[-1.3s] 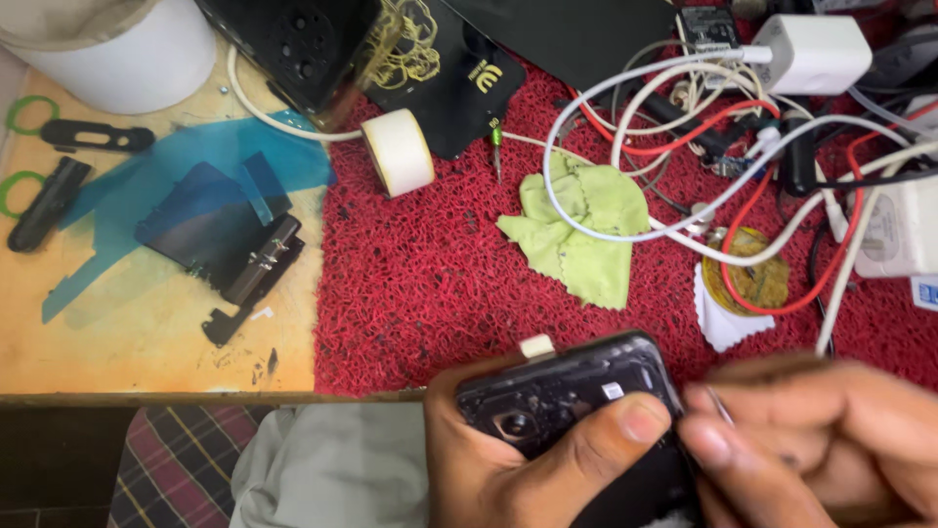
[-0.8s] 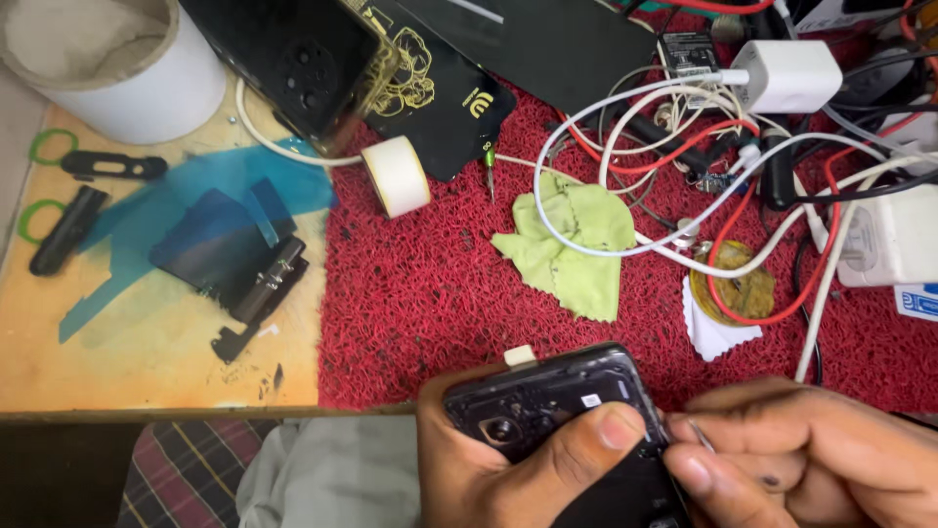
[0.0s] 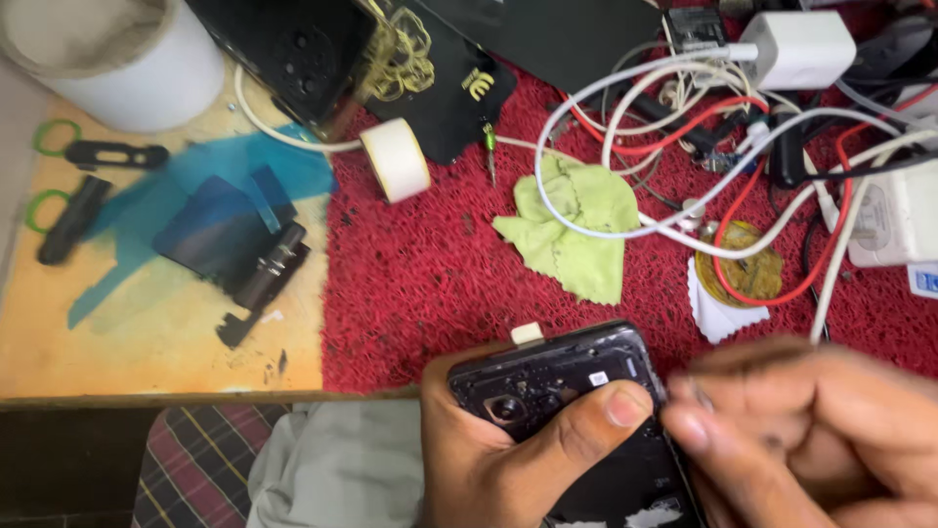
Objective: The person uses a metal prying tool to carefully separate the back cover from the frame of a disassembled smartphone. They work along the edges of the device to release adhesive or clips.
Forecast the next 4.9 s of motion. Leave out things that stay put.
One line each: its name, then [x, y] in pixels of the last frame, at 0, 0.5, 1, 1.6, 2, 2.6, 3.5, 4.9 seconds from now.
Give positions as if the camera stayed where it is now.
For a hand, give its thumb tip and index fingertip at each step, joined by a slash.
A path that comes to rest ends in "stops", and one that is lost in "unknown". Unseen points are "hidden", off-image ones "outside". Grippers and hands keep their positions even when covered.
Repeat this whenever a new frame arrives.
black disassembled smartphone: [583, 437] [578, 430] [573, 429] [556, 421] [566, 423] [567, 426] [563, 440] [573, 437]
metal prying tweezers: [705, 400] [698, 390] [688, 380] [716, 382] [735, 383] [846, 354] [715, 414] [708, 417]
left hand: [625, 393]/[617, 411] [628, 398]/[629, 396] [624, 399]/[622, 401] [598, 383]/[601, 396] [612, 380]/[613, 385] [618, 387]/[620, 391] [613, 402]/[610, 419] [632, 418]/[625, 409]
right hand: [687, 407]/[695, 393] [677, 397]/[690, 389] [674, 396]/[681, 383] [697, 379]/[698, 347] [687, 384]/[695, 356] [764, 334]/[770, 327] [693, 431]/[701, 406] [685, 438]/[697, 427]

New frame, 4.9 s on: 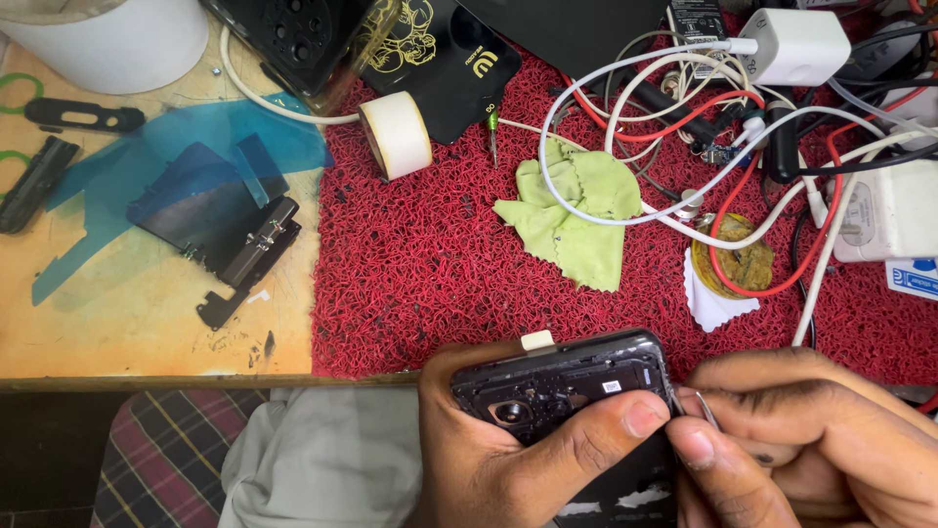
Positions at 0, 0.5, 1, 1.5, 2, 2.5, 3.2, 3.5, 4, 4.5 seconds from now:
black disassembled smartphone: [580, 433] [587, 434] [586, 433] [592, 440] [589, 435] [588, 440] [593, 442] [598, 440] [588, 435] [578, 433]
metal prying tweezers: [708, 412] [707, 410] [734, 411] [763, 413] [815, 364] [798, 399] [787, 348] [811, 335] [812, 344] [689, 330]
left hand: [642, 413]/[633, 404] [645, 417]/[642, 400] [637, 399]/[635, 401] [645, 405]/[637, 402] [641, 396]/[633, 397] [643, 403]/[646, 380] [649, 402]/[648, 396] [656, 404]/[651, 393] [648, 390]/[651, 373] [641, 368]/[637, 343]
right hand: [685, 433]/[697, 422] [680, 415]/[699, 417] [718, 404]/[717, 373] [695, 379]/[707, 371] [740, 376]/[729, 382] [690, 367]/[689, 348] [809, 338]/[785, 303] [757, 330]/[769, 301] [800, 342]/[817, 303] [696, 329]/[693, 290]

